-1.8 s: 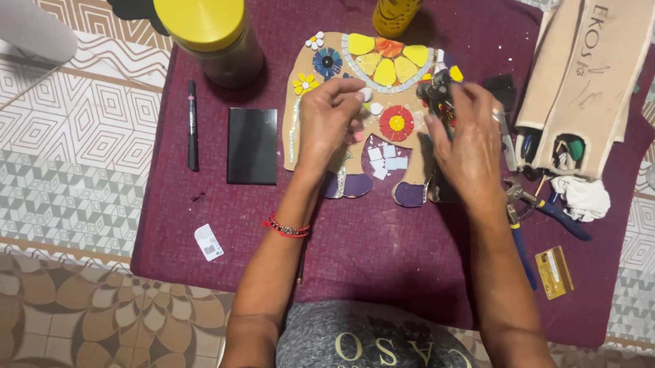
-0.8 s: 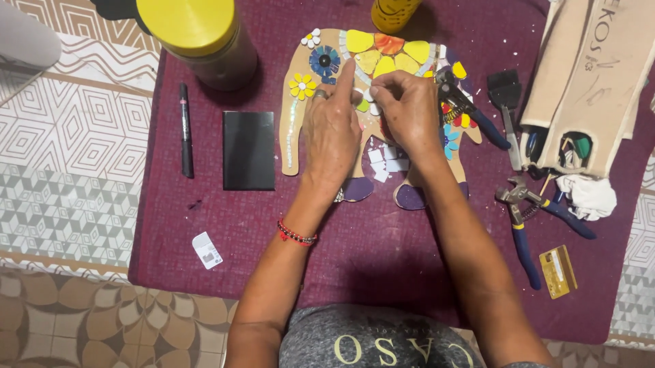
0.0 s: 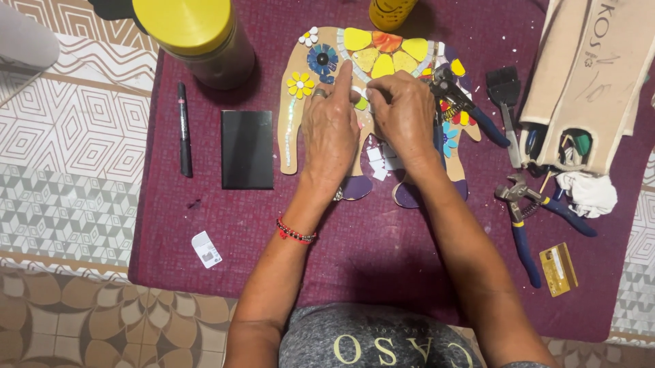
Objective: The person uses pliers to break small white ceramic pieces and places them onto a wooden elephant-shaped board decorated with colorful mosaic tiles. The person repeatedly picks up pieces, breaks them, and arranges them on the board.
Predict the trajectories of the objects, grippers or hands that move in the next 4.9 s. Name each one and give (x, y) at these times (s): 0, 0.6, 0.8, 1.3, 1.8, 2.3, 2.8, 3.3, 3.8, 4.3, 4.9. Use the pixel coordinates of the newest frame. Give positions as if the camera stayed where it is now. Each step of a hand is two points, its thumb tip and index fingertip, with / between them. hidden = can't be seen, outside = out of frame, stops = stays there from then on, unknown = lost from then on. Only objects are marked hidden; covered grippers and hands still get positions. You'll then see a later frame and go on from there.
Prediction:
wheeled tile nippers with blue handles: (463, 105) (463, 105) (463, 105) (463, 105) (463, 105) (463, 105) (463, 105) (463, 105) (442, 118) (420, 104) (397, 132)
small rounded white ceramic petal: (373, 107) (373, 107) (373, 107) (373, 108) (372, 106) (372, 106) (373, 106) (382, 94) (383, 103) (377, 93) (358, 82)
left hand: (343, 105)/(346, 61) (342, 108)/(347, 58) (344, 115)/(352, 54) (345, 116)/(361, 55) (344, 119)/(360, 56) (346, 117)/(360, 57) (351, 117)/(363, 56) (379, 98)/(382, 86) (383, 112)/(380, 89) (379, 99)/(375, 85) (359, 85)/(361, 78)
right hand: (371, 90)/(368, 88) (378, 85)/(376, 83) (381, 109)/(385, 98) (374, 113)/(380, 111) (377, 110)/(383, 111) (376, 110)/(385, 114) (377, 112)/(385, 112) (381, 105)/(388, 89) (421, 142)/(458, 100) (408, 130)/(425, 91) (382, 135)/(380, 123)

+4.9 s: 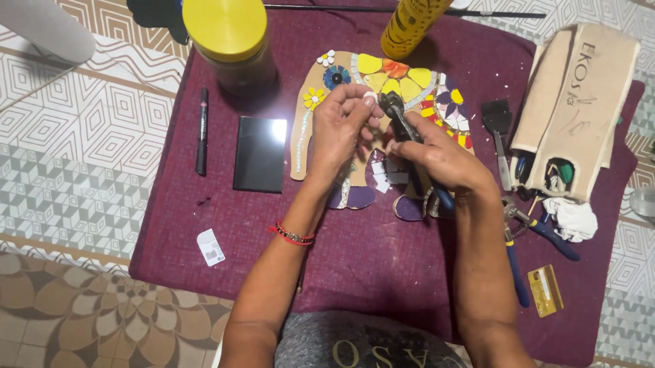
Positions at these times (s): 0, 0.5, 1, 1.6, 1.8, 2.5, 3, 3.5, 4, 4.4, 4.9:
wheeled tile nippers with blue handles: (407, 138) (407, 137) (405, 139) (406, 138) (405, 140) (437, 102) (434, 97) (443, 95) (413, 148) (402, 142) (397, 146)
small rounded white ceramic petal: (369, 97) (371, 100) (370, 101) (370, 100) (369, 102) (407, 119) (384, 109) (383, 99) (383, 113) (377, 114) (374, 116)
left hand: (371, 99)/(372, 93) (372, 102)/(372, 93) (371, 103)/(371, 93) (371, 102)/(371, 93) (371, 103)/(371, 93) (409, 124)/(412, 111) (387, 110)/(388, 97) (382, 100)/(384, 92) (382, 111)/(386, 106) (375, 110)/(378, 107) (372, 114)/(376, 109)
right hand: (390, 144)/(387, 135) (397, 154)/(383, 143) (396, 155)/(379, 144) (395, 154)/(380, 147) (397, 156)/(379, 148) (399, 135)/(438, 84) (386, 159)/(458, 70) (429, 136)/(443, 116) (415, 200)/(400, 192) (408, 197)/(388, 190) (405, 196)/(391, 196)

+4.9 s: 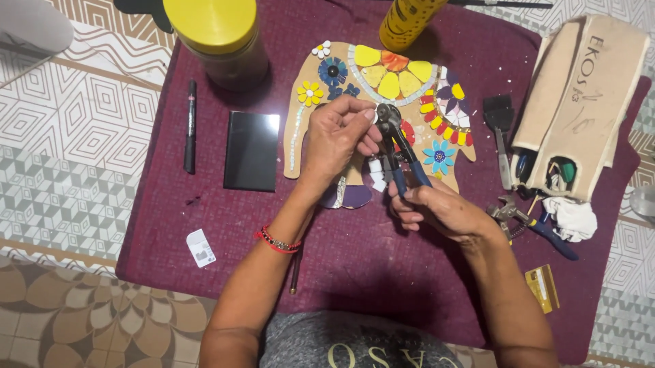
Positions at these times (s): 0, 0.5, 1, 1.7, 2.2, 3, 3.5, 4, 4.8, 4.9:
wheeled tile nippers with blue handles: (398, 149) (399, 151) (398, 150) (399, 153) (400, 151) (405, 149) (404, 150) (402, 149) (447, 121) (440, 125)
left hand: (372, 113)/(376, 107) (373, 114)/(379, 108) (372, 115)/(378, 109) (373, 115)/(379, 109) (371, 113)/(378, 107) (377, 122)/(382, 107) (378, 120)/(383, 107) (376, 119)/(381, 107) (380, 121)/(376, 100) (383, 123)/(381, 111)
right hand: (405, 199)/(390, 198) (402, 198)/(388, 199) (402, 202)/(387, 201) (405, 204)/(390, 201) (406, 197)/(403, 202) (408, 203)/(395, 202) (402, 201)/(393, 204) (397, 200)/(386, 199) (435, 172)/(419, 169) (428, 179)/(412, 179)

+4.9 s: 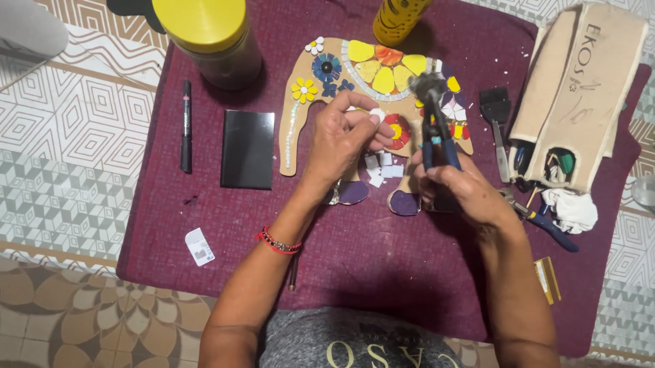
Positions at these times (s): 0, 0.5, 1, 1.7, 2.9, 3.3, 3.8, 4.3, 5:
wheeled tile nippers with blue handles: (435, 120) (406, 146) (405, 148) (438, 118) (456, 114) stops
left hand: (377, 119)/(376, 106) (374, 116)/(374, 106) (375, 117)/(375, 107) (366, 108)/(367, 99) (369, 124)/(366, 95) (345, 120)/(344, 83) (348, 126)/(351, 91) (350, 122)/(371, 69) (354, 127)/(371, 68)
right hand: (424, 174)/(408, 174) (412, 199)/(399, 200) (411, 202)/(398, 201) (421, 149)/(460, 103) (382, 126)/(381, 122) (376, 118)/(376, 116) (375, 118)/(380, 115) (380, 113)/(387, 121) (380, 114)/(389, 118)

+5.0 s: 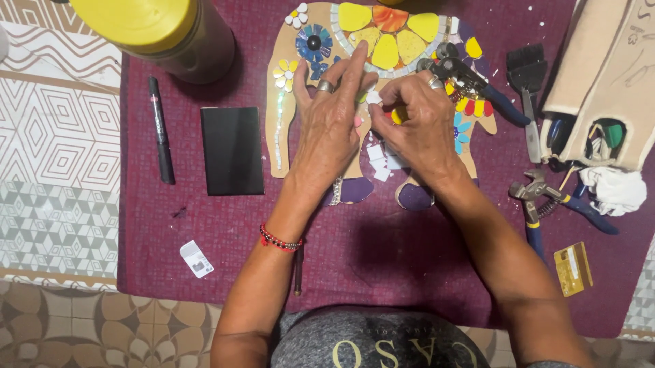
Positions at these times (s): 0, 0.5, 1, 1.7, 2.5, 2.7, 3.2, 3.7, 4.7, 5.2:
wheeled tile nippers with blue handles: (474, 83) (474, 83) (474, 83) (474, 83) (474, 83) (474, 83) (462, 84) (458, 97) (501, 106) (425, 137)
small square white ceramic piece: hidden hidden hidden hidden hidden hidden hidden (417, 96) (392, 104) (368, 104)
left hand: (348, 116)/(361, 47) (348, 116)/(361, 47) (313, 102)/(312, 35) (325, 109)/(323, 41) (329, 103)/(353, 47) (371, 149)/(378, 149) (375, 151)/(384, 157) (412, 103)/(411, 85) (389, 103)/(392, 91) (368, 108)/(371, 93)
right hand: (378, 100)/(388, 106) (377, 99)/(387, 106) (411, 98)/(399, 79) (405, 103)/(392, 68) (404, 96)/(394, 61) (424, 103)/(416, 76) (429, 112)/(441, 68) (460, 109)/(489, 49) (471, 187)/(456, 166) (429, 214)/(405, 198)

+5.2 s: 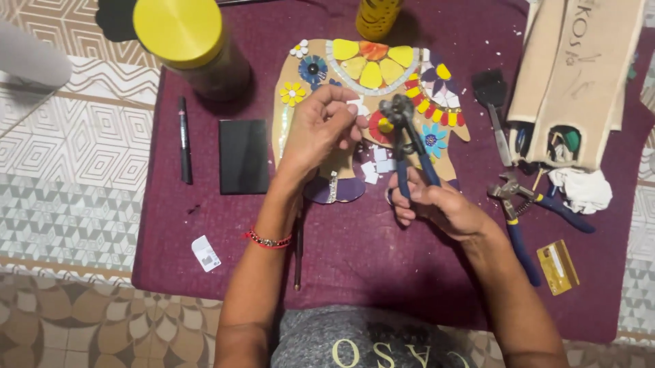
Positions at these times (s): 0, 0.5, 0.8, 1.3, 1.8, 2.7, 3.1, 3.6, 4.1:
wheeled tile nippers with blue handles: (408, 143) (391, 156) (389, 154) (389, 158) (396, 155) (423, 140) (409, 150) (396, 157) (395, 157)
small square white ceramic piece: (355, 106) (362, 122) (361, 123) (364, 126) (365, 126) (386, 142) (376, 123) (368, 123) (369, 123)
left hand: (354, 108)/(357, 98) (360, 125)/(372, 113) (360, 126)/(370, 113) (364, 126)/(372, 115) (366, 129)/(365, 119) (384, 143)/(393, 109) (373, 122)/(378, 113) (366, 123)/(368, 114) (366, 122)/(370, 113)
right hand: (411, 197)/(391, 188) (397, 213)/(379, 199) (402, 212)/(381, 199) (394, 216)/(376, 204) (410, 213)/(386, 202) (424, 196)/(398, 182) (415, 212)/(391, 193) (408, 224)/(380, 202) (406, 222)/(381, 204)

